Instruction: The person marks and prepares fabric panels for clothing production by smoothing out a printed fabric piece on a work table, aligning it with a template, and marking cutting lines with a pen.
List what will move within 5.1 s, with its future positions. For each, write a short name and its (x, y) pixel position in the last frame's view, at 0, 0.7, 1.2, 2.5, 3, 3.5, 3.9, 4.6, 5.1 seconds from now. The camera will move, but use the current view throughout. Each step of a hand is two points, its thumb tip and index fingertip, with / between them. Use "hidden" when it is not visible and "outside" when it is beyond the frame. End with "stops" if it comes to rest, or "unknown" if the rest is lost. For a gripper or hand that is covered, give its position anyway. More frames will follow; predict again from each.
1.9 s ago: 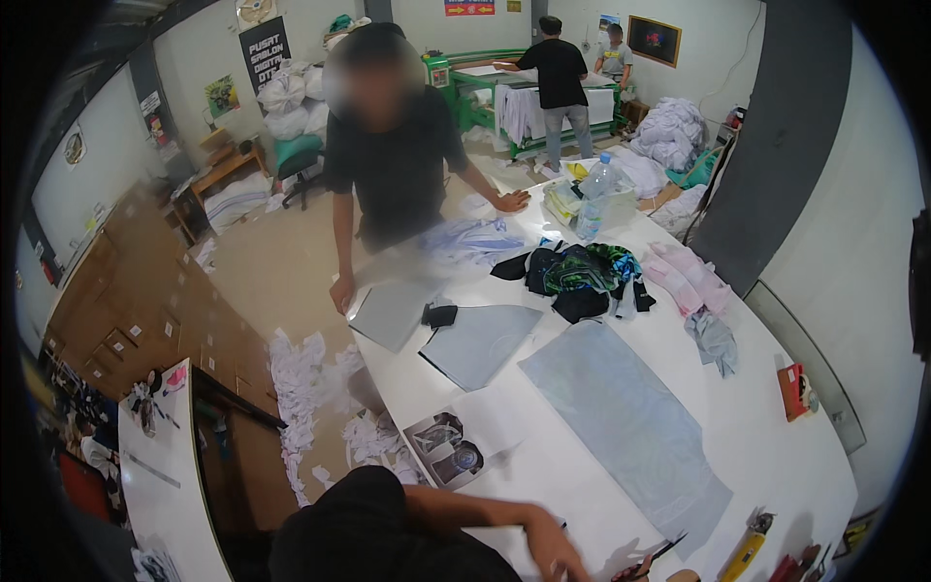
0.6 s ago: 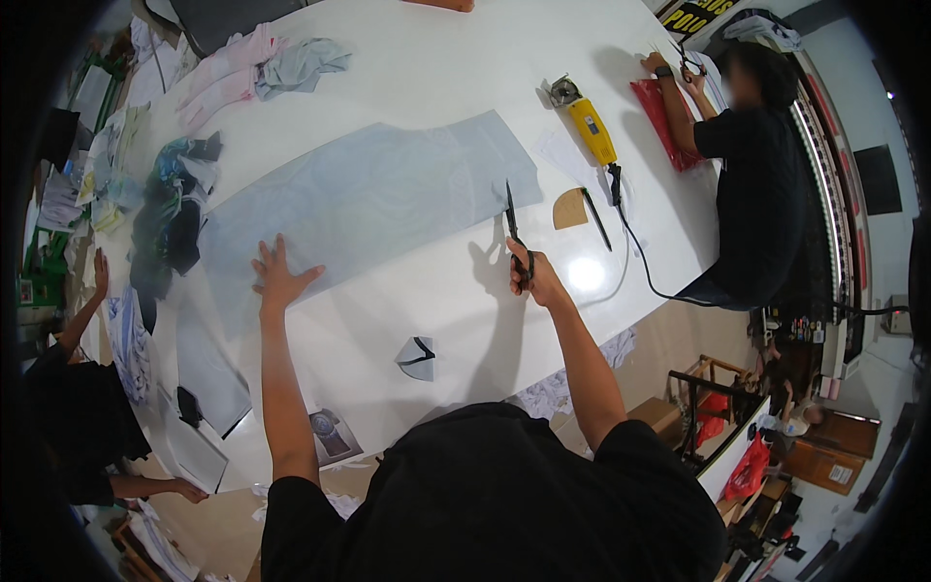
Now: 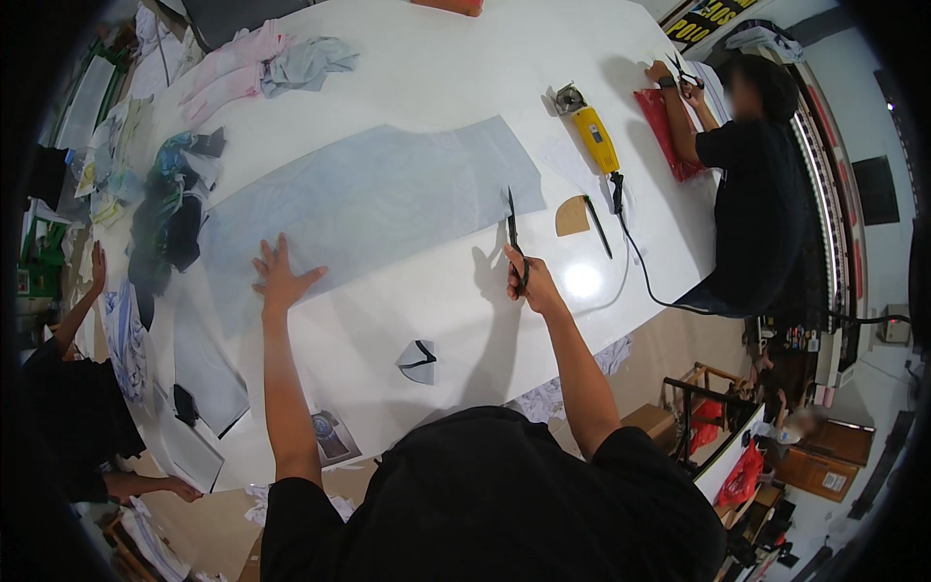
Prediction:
large black scissors: (515, 240) (505, 244) (497, 244) (485, 225) (484, 218) (483, 211) (488, 202) (493, 190) (493, 190)
right hand: (509, 248)/(513, 272) (498, 247)/(498, 272) (490, 241)/(487, 268) (482, 216)/(473, 242) (484, 204)/(469, 231) (482, 198)/(464, 223) (489, 186)/(470, 204) (492, 176)/(468, 197) (491, 178)/(467, 198)

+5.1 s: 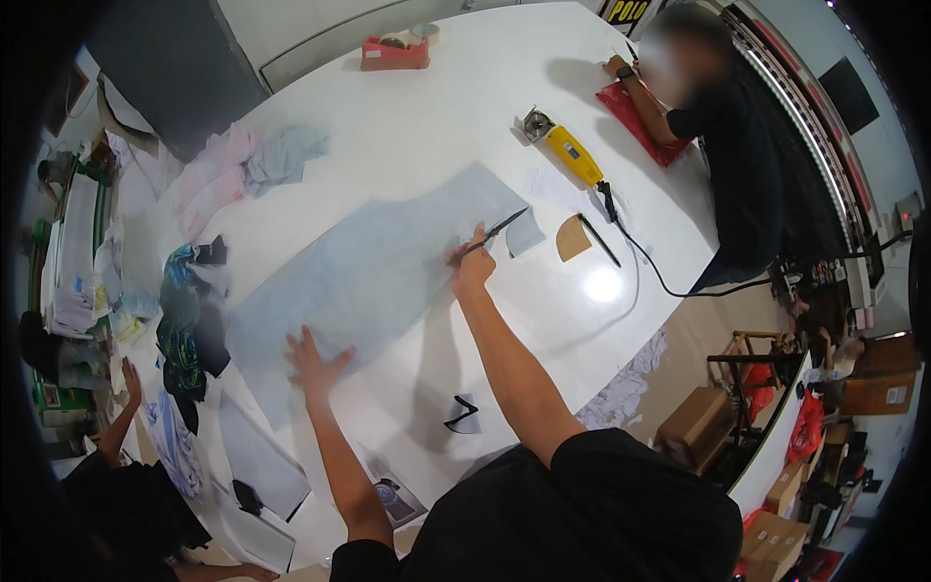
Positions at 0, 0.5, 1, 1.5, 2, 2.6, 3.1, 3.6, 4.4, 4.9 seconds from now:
large black scissors: (489, 236) (492, 235) (493, 236) (501, 243) (551, 322) (564, 292) (554, 304) (552, 290) stops
pale grey fabric panel: (375, 279) (375, 279) (375, 279) (375, 279) (371, 288) (398, 305) (445, 374) (458, 344) (437, 316) (263, 184)
small grey and black fabric offcut: (463, 415) (463, 415) (463, 415) (463, 415) (463, 415) (463, 415) (463, 415) (463, 415) (396, 430) (366, 446)
small grey and black fabric offcut: (524, 234) (524, 234) (524, 234) (524, 234) (557, 296) stops
right hand: (484, 224)/(468, 249) (488, 222)/(473, 249) (485, 223)/(474, 247) (494, 231)/(485, 258) (543, 333)/(554, 351) (568, 319)/(584, 305) (571, 328)/(578, 310) (455, 333)/(441, 316) (436, 309)/(435, 283) (353, 268)/(356, 236)

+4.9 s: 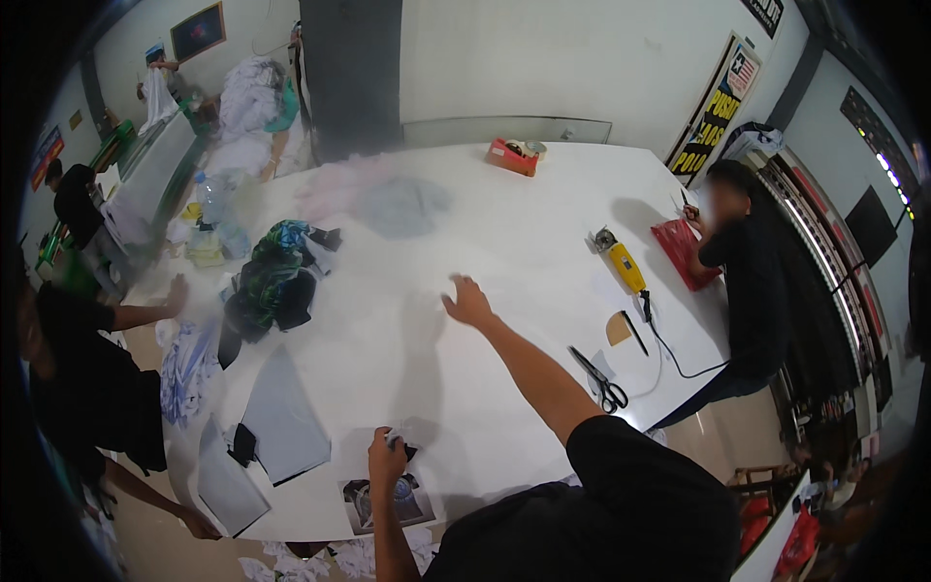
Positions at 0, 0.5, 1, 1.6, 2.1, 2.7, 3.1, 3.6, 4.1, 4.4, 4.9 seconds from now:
small grey and black fabric offcut: (400, 445) (464, 430) (519, 444) (534, 436) (512, 449) (512, 449) (583, 426) stops
small grey and black fabric offcut: (601, 368) (603, 365) (599, 341) (594, 311) (522, 417) (518, 434) (593, 416) (591, 427) (604, 432) stops
black panel with green and blue print and grey reverse: (300, 244) (300, 244) (300, 244) (300, 244) (300, 244) (300, 244) (300, 244) (300, 244) (306, 241) (321, 242) (313, 172)
left hand: (401, 438)/(394, 430) (470, 435)/(460, 422) (513, 443)/(517, 432) (537, 419)/(531, 420) (346, 426)/(336, 408) (303, 436)/(284, 432) (332, 362)/(317, 353) (333, 307)/(307, 303) (320, 316)/(298, 318) (322, 316)/(298, 317) (329, 294)/(296, 298)
right hand: (450, 298)/(460, 276) (594, 378)/(604, 362) (590, 354)/(594, 345) (600, 312)/(594, 313) (513, 418)/(505, 413) (528, 428)/(517, 427) (604, 419)/(601, 414) (572, 417)/(577, 408) (353, 249)/(356, 240) (353, 224)/(354, 224) (340, 29)/(332, 35)

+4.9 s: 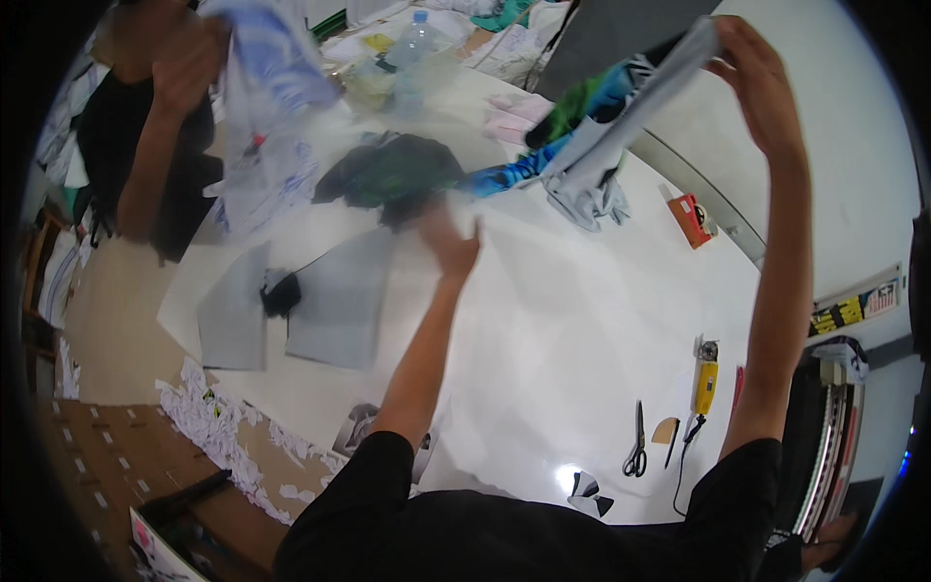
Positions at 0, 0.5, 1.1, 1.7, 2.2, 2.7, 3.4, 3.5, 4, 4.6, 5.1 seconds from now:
black panel with green and blue print and grey reverse: (604, 124) (724, 383) (582, 451) (655, 445) (679, 486) (535, 315) (542, 303) (558, 307) (610, 369) (584, 305) (514, 344)
white and lavender patterned fabric: (269, 124) (269, 124) (357, 228) (296, 193) stops
left hand: (485, 221)/(450, 201) (540, 323)/(531, 315) (344, 208)/(330, 187) (556, 420)/(563, 387) (528, 469)/(523, 466) (407, 196)/(405, 189) (498, 379)/(495, 365) (511, 378)/(502, 366) (409, 302)/(421, 284) (359, 118)/(359, 110) (408, 169)/(401, 173)
right hand: (734, 35)/(712, 25) (888, 291)/(887, 258) (678, 392)/(675, 403) (822, 431)/(815, 408) (853, 384)/(853, 363) (712, 313)/(708, 311) (600, 414)/(600, 412) (619, 408)/(617, 409) (750, 405)/(756, 395) (780, 305)/(773, 300) (678, 296)/(676, 301)

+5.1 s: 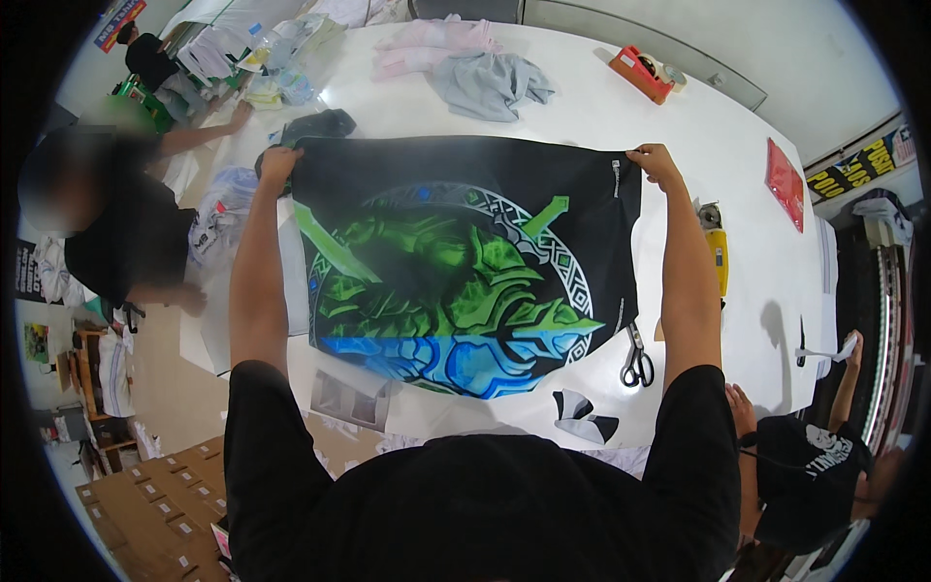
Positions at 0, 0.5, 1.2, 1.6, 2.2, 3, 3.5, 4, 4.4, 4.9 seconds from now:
black panel with green and blue print and grey reverse: (465, 262) (464, 223) (468, 210) (478, 241) (490, 228) (486, 215) (490, 208) (500, 213) (477, 168) (489, 164)
left hand: (297, 151)/(295, 158) (306, 229)/(298, 226) (315, 275)/(313, 278) (314, 321)/(312, 316) (310, 221)/(314, 214) (306, 198)/(308, 195) (332, 259)/(321, 265) (314, 244)/(310, 245) (289, 132)/(287, 134) (272, 198)/(273, 200)
right hand: (625, 152)/(628, 159) (635, 217)/(642, 211) (651, 256)/(654, 253) (671, 300)/(666, 295) (659, 219)/(651, 217) (648, 179)/(645, 182) (642, 238)/(651, 240) (648, 248)/(656, 241) (677, 168)/(678, 165) (704, 218)/(704, 214)

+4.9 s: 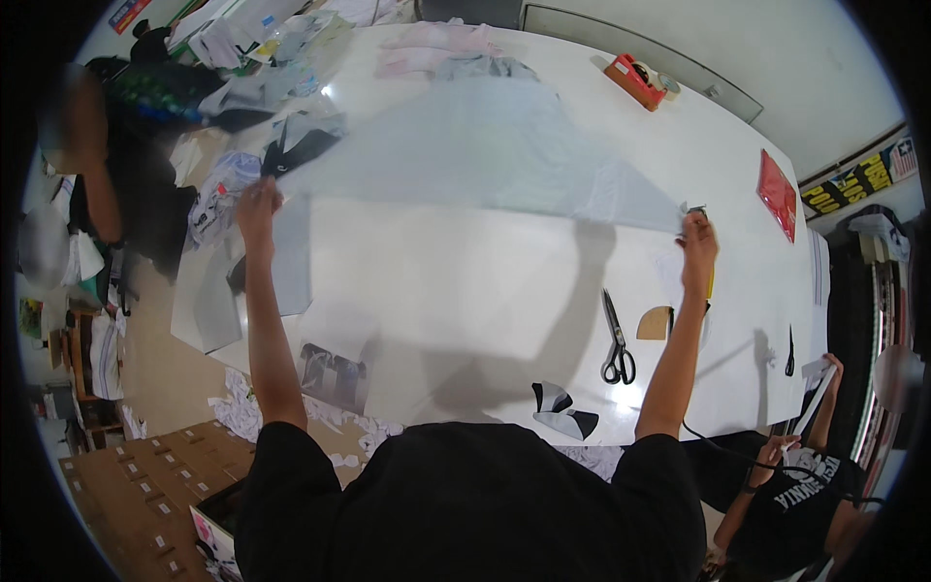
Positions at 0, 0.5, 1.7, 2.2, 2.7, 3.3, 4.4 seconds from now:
black panel with green and blue print and grey reverse: (480, 160) (468, 215) (491, 220) (488, 218) (482, 217) (479, 212) (487, 208)
left hand: (272, 180)/(273, 183) (322, 233)/(315, 229) (385, 161)/(372, 155) (377, 151)/(361, 140) (376, 152)/(357, 139) (375, 143)/(360, 138) (386, 187)/(371, 174)
right hand: (689, 219)/(690, 216) (640, 246)/(646, 244) (561, 183)/(574, 180) (550, 174)/(561, 169) (557, 169)/(568, 161) (560, 169)/(568, 160) (582, 225)/(589, 216)

